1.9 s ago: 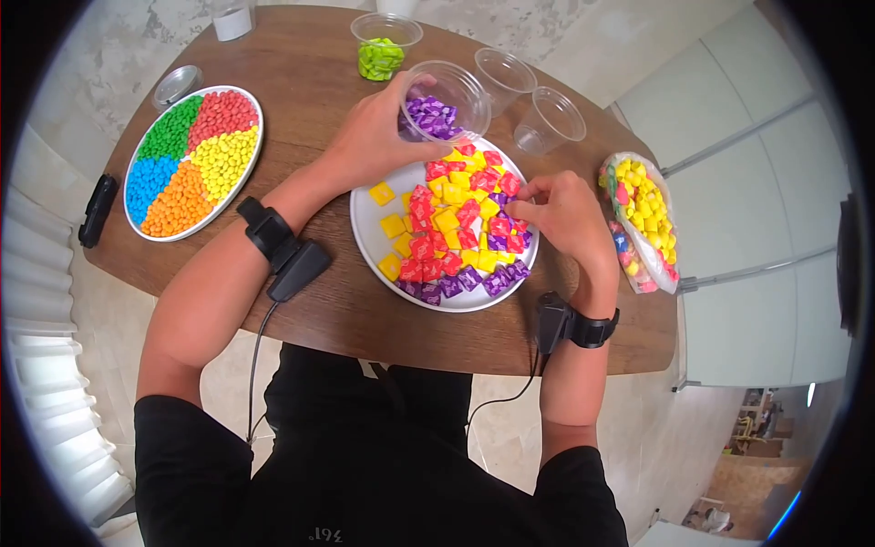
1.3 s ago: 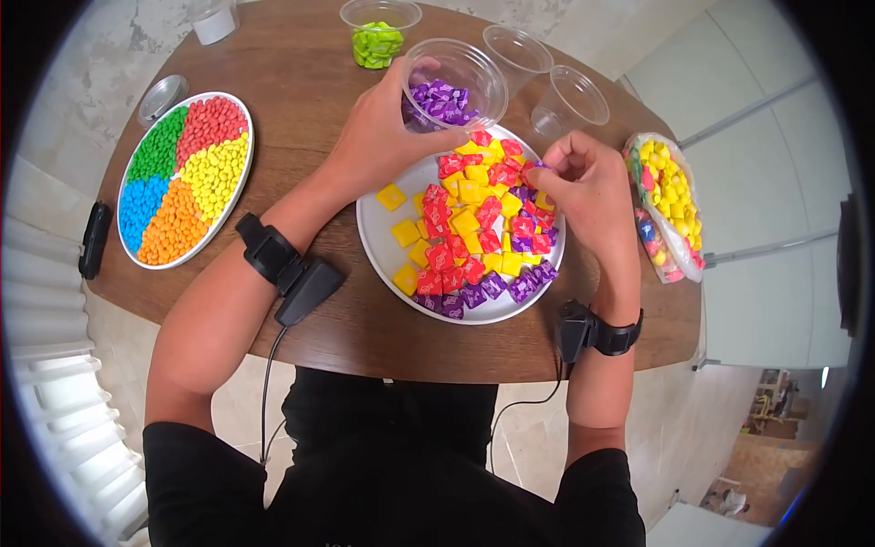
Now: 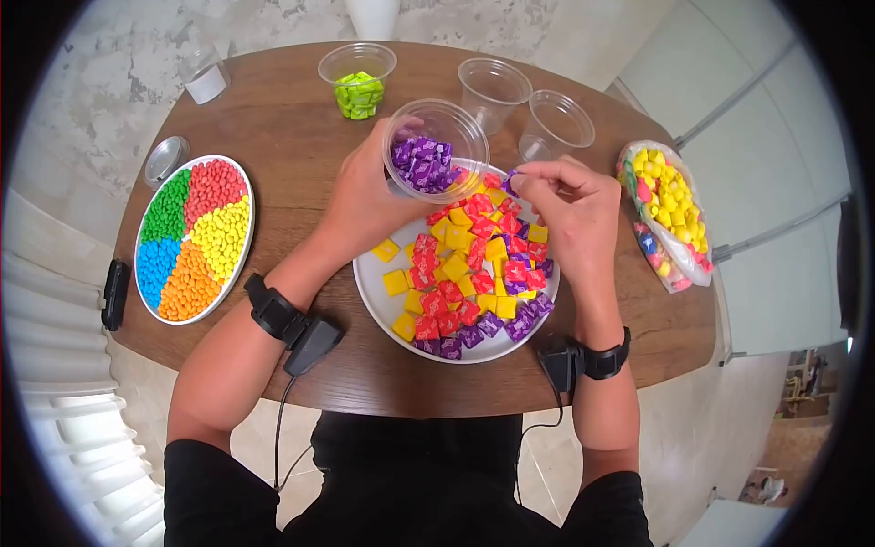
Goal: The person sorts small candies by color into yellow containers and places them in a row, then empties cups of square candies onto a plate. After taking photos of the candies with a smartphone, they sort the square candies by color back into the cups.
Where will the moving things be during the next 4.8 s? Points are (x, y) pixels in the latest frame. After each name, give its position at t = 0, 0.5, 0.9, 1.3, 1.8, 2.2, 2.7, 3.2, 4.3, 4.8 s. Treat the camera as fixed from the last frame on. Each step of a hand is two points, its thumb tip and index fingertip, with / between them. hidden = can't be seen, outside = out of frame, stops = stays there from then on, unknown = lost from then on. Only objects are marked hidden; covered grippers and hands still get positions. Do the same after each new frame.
purple square candy: (517, 245) (517, 245) (517, 245) (517, 245) (501, 246) (496, 228) (488, 197) hidden hidden hidden
purple square candy: hidden hidden hidden hidden hidden hidden hidden (523, 234) hidden (491, 191)
right hand: (518, 182)/(519, 177) (515, 177)/(510, 174) (508, 229)/(528, 245) (495, 230)/(509, 239) (501, 226)/(513, 235) (495, 226)/(501, 225) (485, 201)/(495, 198) (510, 175)/(512, 157) (490, 208)/(506, 208) (482, 201)/(498, 203)

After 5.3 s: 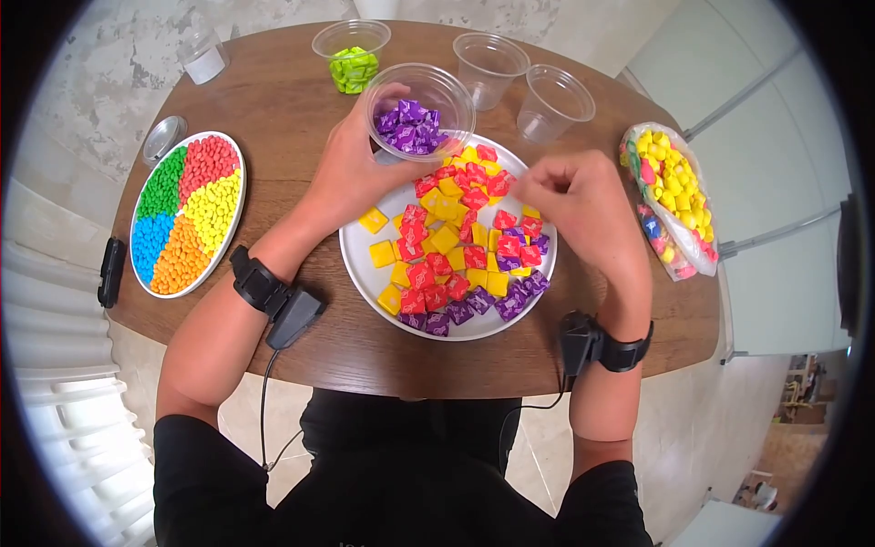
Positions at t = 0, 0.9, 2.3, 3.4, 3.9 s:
purple square candy: (509, 246) (503, 210) hidden hidden hidden
right hand: (524, 193)/(530, 192) (506, 224)/(524, 217) (539, 249)/(550, 237) (525, 214)/(529, 207) (533, 273)/(537, 256)

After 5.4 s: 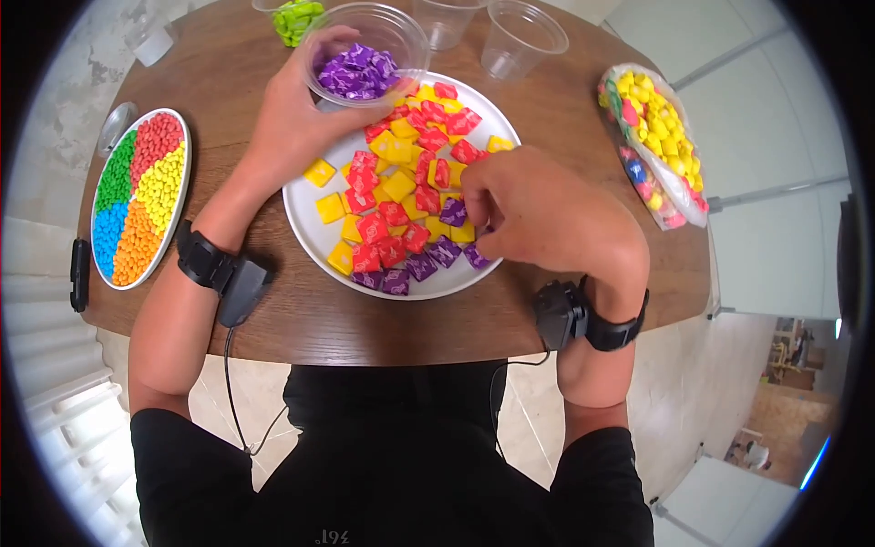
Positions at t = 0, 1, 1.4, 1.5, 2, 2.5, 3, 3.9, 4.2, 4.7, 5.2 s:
purple square candy: (487, 231) (398, 121) stops
right hand: (481, 238)/(495, 216) (440, 80)/(439, 74) (430, 95)/(425, 94) (437, 98)/(436, 98) (438, 89)/(443, 88) (436, 128)/(438, 131) (467, 206)/(494, 209) (429, 61)/(469, 83) (475, 186)/(498, 188) (460, 229)/(461, 207) (446, 173)/(462, 164)

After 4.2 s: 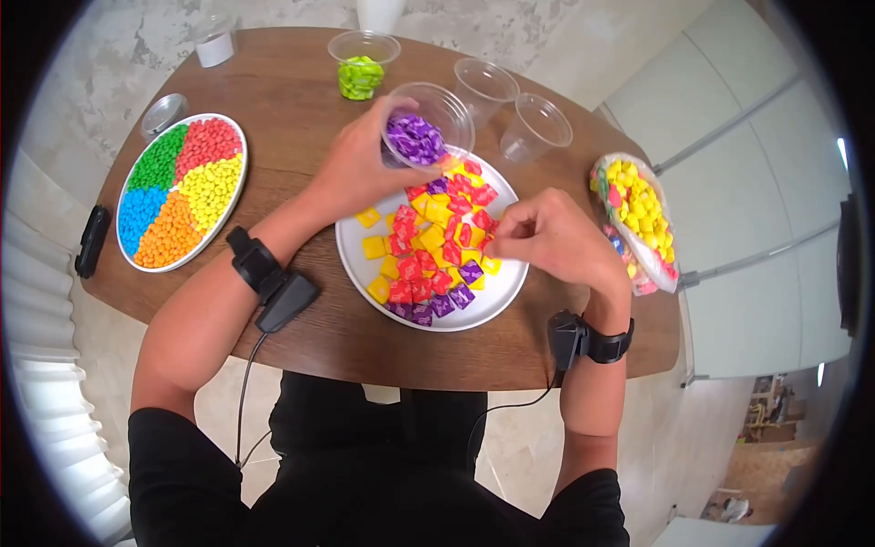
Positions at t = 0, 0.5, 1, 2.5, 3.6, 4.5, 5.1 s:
purple square candy: (442, 305) (442, 305) (442, 305) (442, 305) (440, 303) (471, 231) hidden
right hand: (494, 245)/(510, 249) (478, 278)/(479, 261) (474, 232)/(487, 228) (470, 272)/(475, 265) (455, 299)/(461, 285) (471, 251)/(487, 239) (486, 198)/(476, 189)

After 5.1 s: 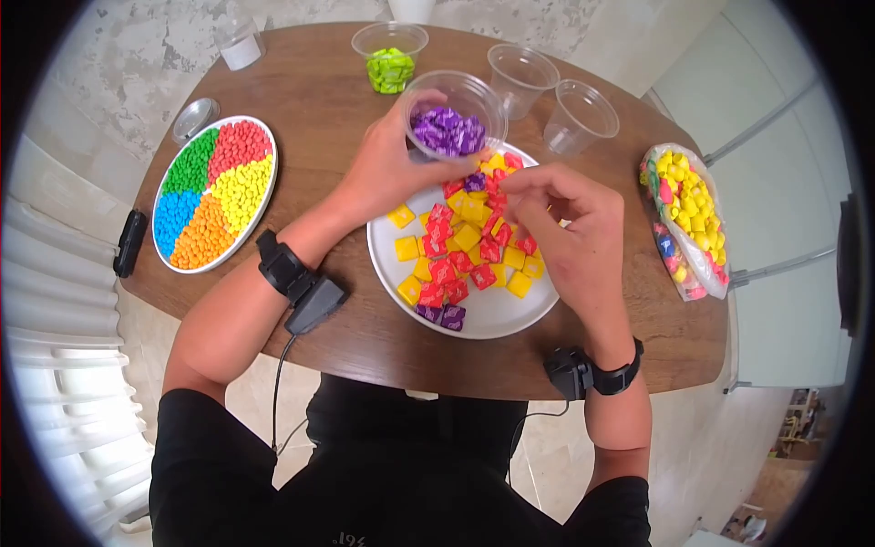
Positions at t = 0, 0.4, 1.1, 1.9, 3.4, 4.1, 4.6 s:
clear plastic cup of purple candies: (454, 120) (442, 111) (446, 113) (450, 116) (441, 103) (447, 108) (464, 130)
left hand: (469, 170)/(438, 102) (463, 150)/(434, 99) unknown
right hand: (521, 198)/(510, 188) (477, 320)/(452, 307) (467, 314)/(460, 295) (463, 308)/(451, 293) (513, 190)/(509, 175) (438, 313)/(415, 297) (444, 313)/(440, 301)

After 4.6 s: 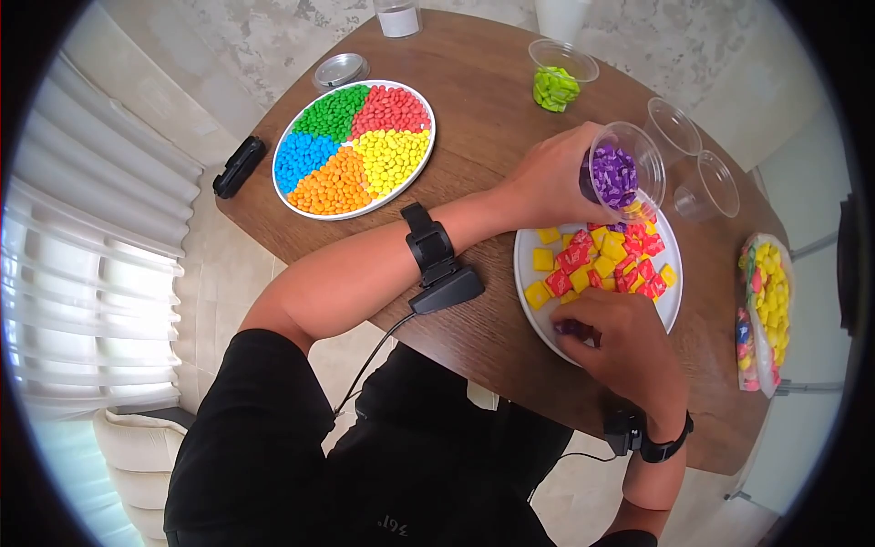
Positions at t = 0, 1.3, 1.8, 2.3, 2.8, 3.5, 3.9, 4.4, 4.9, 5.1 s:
clear plastic cup of purple candies: (622, 172) (622, 175) (623, 174) (622, 174) (618, 174) (585, 115) (606, 142) (636, 199) (522, 85) (521, 85)
purple square candy: (570, 328) (616, 283) (616, 284) (618, 298) hidden hidden hidden hidden hidden hidden
left hand: (619, 226)/(610, 140) (615, 219)/(615, 146) (611, 221)/(612, 142) (612, 221)/(613, 142) (612, 218)/(616, 142) (600, 167)/(577, 100) (604, 186)/(598, 116) (614, 227)/(638, 164) (555, 115)/(493, 51) (553, 108)/(475, 42)
right hand: (564, 335)/(563, 323) (623, 265)/(624, 260) (636, 284)/(627, 278) (642, 287)/(631, 289) (654, 258)/(664, 207) (638, 232)/(640, 211) (632, 228)/(643, 214) (675, 225)/(676, 217) (671, 223)/(670, 226) (675, 226)/(671, 231)

